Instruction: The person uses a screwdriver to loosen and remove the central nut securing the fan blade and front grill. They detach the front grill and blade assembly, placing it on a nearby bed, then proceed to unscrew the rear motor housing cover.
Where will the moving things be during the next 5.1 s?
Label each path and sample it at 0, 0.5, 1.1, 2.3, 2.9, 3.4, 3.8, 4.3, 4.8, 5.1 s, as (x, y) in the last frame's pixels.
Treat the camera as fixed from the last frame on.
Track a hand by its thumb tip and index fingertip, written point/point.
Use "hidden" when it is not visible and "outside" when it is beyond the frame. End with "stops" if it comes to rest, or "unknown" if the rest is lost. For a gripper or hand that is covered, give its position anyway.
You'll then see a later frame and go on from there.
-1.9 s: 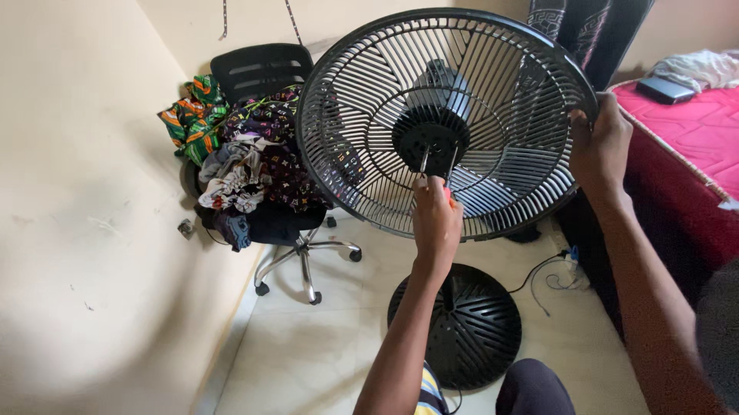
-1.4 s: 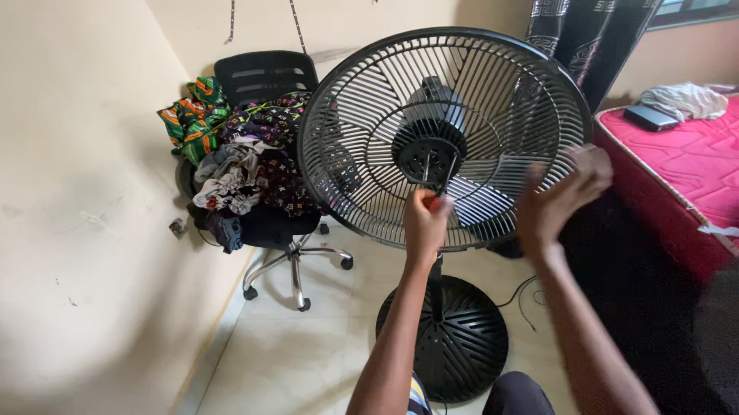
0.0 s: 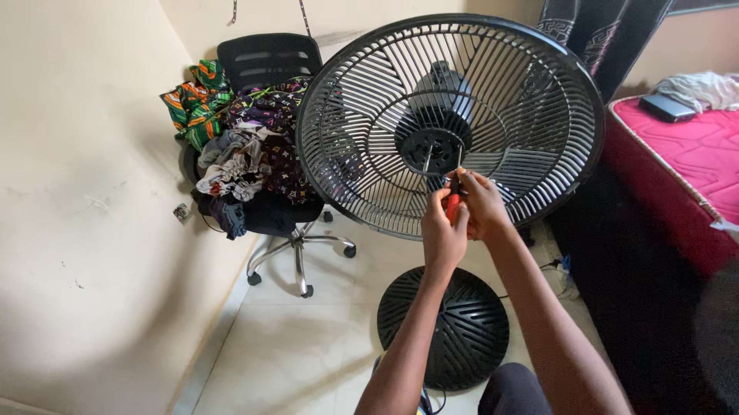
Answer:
red-handled screwdriver: (455, 189) (434, 212) (409, 238) (446, 266) (459, 247) (468, 233) (464, 237) (493, 240) (563, 261) (574, 257)
left hand: (464, 201)/(448, 188) (441, 226)/(432, 213) (414, 251)/(408, 238) (442, 278)/(442, 267) (467, 250)/(454, 248) (472, 237)/(469, 225) (473, 235)/(471, 232) (508, 252)/(507, 249) (588, 279)/(597, 279) (603, 256)/(611, 269)
right hand: (464, 167)/(451, 176) (468, 145)/(453, 149) (473, 142)/(466, 145) (527, 248)/(514, 254) (481, 241)/(480, 233) (479, 239)/(476, 240) (486, 241)/(481, 243) (520, 237)/(506, 232) (613, 276)/(591, 269) (617, 269)/(597, 255)

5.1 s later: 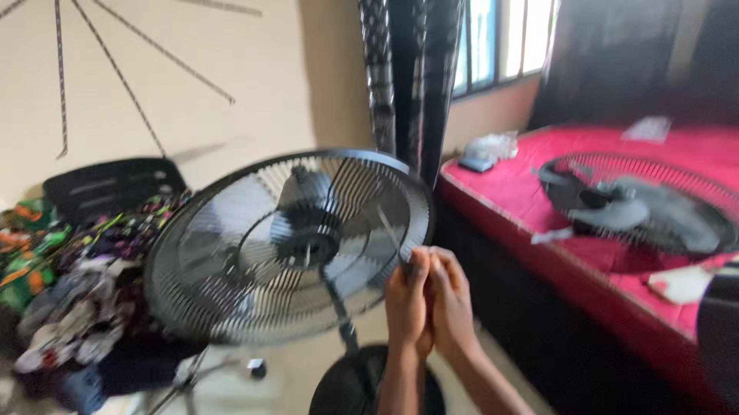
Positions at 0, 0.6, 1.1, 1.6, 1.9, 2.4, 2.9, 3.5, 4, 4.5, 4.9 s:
red-handled screwdriver: (405, 263) (482, 101) outside outside (686, 35) (611, 133) (621, 158) (618, 154) (631, 84) (572, 34) (484, 37)
left hand: (420, 255)/(431, 265) (513, 93)/(513, 95) outside outside (706, 32)/(711, 33) (627, 133)/(627, 136) (626, 160)/(622, 153) (626, 154)/(623, 153) (619, 72)/(635, 79) (560, 22)/(573, 34) (470, 18)/(480, 35)
right hand: (436, 263)/(423, 257) (524, 99)/(503, 95) outside/(650, 1) outside (722, 27)/(707, 32) (664, 136)/(656, 138) (630, 173)/(631, 170) (631, 168)/(632, 157) (703, 48)/(660, 49) outside outside

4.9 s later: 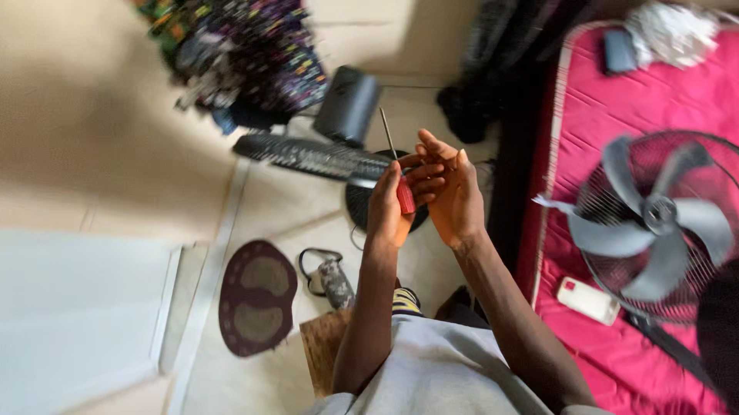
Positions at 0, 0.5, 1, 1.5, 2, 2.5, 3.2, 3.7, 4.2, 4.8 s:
red-handled screwdriver: (400, 179) (281, 164) (219, 158) (238, 133) (215, 112) (214, 140) (268, 100) (449, 136) (584, 141) (627, 136)
black rear fan grille with perforated hub: (318, 159) (318, 159) (308, 159) (344, 154) (332, 156) (342, 119) (434, 135) (596, 219) (677, 244) (669, 229)
left hand: (392, 161)/(420, 156) (275, 152)/(290, 143) (231, 159)/(231, 142) (246, 135)/(241, 132) (226, 110)/(216, 110) (220, 135)/(226, 138) (282, 102)/(284, 101) (465, 142)/(465, 137) (600, 143)/(595, 140) (639, 139)/(634, 136)
right hand: (465, 149)/(427, 136) (304, 180)/(312, 135) (352, 168)/(337, 138) (400, 166)/(398, 148) (398, 139)/(402, 149) (430, 101)/(425, 109) (529, 197)/(576, 163) (722, 326)/outside outside outside

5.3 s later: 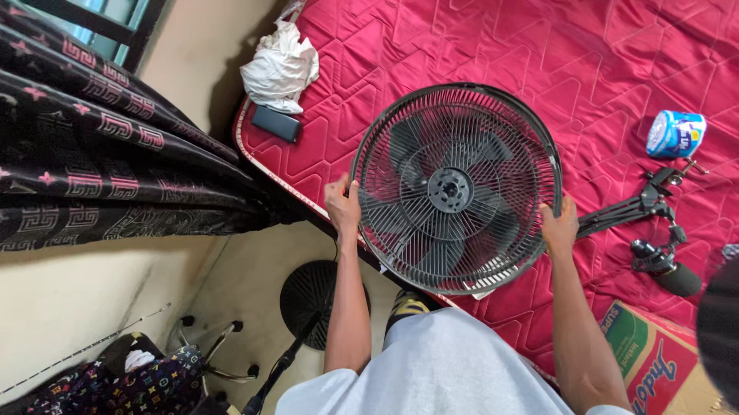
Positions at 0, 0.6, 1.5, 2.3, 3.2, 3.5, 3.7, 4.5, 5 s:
red-handled screwdriver: (346, 189) (442, 258) outside outside outside outside outside outside outside
black rear fan grille with perforated hub: (454, 189) (470, 168) (470, 168) (470, 168) (470, 168) (470, 168) (470, 168) hidden hidden
black fan stand with motor housing: (217, 408) (217, 408) (217, 408) (217, 408) (217, 408) (217, 408) outside (232, 384) (215, 395)
left hand: (357, 182)/(345, 174) (444, 229)/(445, 205) outside outside outside outside outside outside outside
right hand: (541, 205)/(553, 209) (488, 243)/(469, 208) outside outside outside outside outside outside outside

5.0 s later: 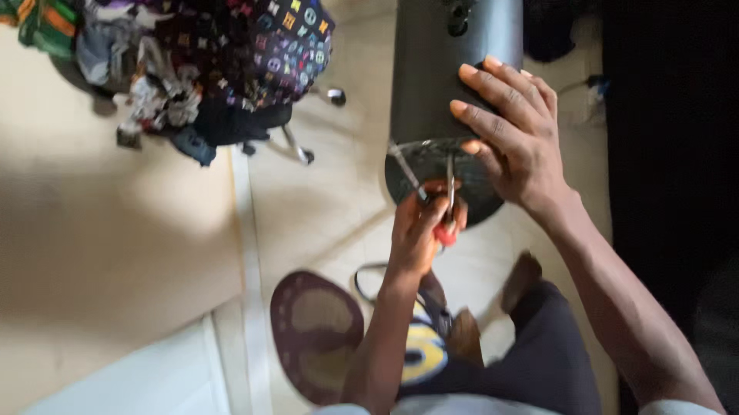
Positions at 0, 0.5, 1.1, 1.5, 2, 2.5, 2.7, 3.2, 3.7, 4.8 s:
red-handled screwdriver: (428, 205) (409, 209) (348, 240) (342, 229) (337, 214) (347, 213) (349, 214) (351, 210) (367, 194) (376, 165)
black fan stand with motor housing: (453, 75) (431, 60) (435, 57) (428, 36) (422, 35) (425, 36) (424, 42) (418, 40) (430, 25) (442, 18)
left hand: (443, 202)/(455, 188) (424, 218)/(446, 182) (360, 251)/(347, 206) (351, 235)/(345, 207) (341, 231)/(334, 204) (343, 231)/(340, 206) (348, 230)/(344, 204) (352, 231)/(344, 203) (379, 219)/(374, 213) (384, 189)/(374, 179)
right hand: (463, 146)/(458, 107) (460, 152)/(449, 114) (431, 187)/(392, 148) (429, 159)/(408, 123) (427, 159)/(405, 120) (436, 158)/(412, 126) (435, 159)/(413, 127) (436, 153)/(413, 125) (432, 150)/(411, 122) (449, 131)/(430, 97)

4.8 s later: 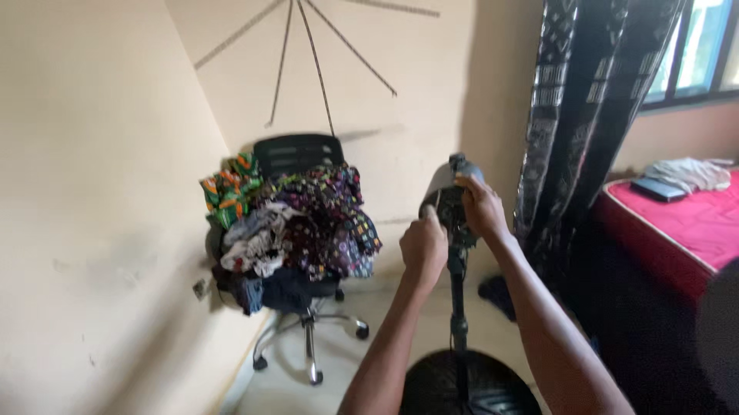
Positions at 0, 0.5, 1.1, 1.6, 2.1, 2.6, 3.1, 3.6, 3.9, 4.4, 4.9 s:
red-handled screwdriver: (435, 205) (435, 223) (429, 213) (419, 235) (420, 243) (417, 245) (431, 226) (421, 211) (418, 203) (424, 215) (431, 208)
left hand: (439, 222)/(433, 217) (432, 219)/(434, 223) (428, 234)/(426, 213) (425, 232)/(422, 221) (415, 236)/(420, 227) (419, 225)/(424, 220) (437, 236)/(432, 219) (423, 224)/(412, 216) (413, 206)/(405, 219) (425, 223)/(408, 228) (429, 225)/(420, 212)
right hand: (471, 193)/(460, 178) (468, 196)/(457, 176) (464, 196)/(457, 184) (462, 205)/(458, 187) (447, 212)/(444, 186) (431, 240)/(415, 212) (428, 217)/(422, 199) (430, 217)/(426, 195) (432, 232)/(437, 235) (433, 230)/(449, 238) (433, 234)/(447, 240)

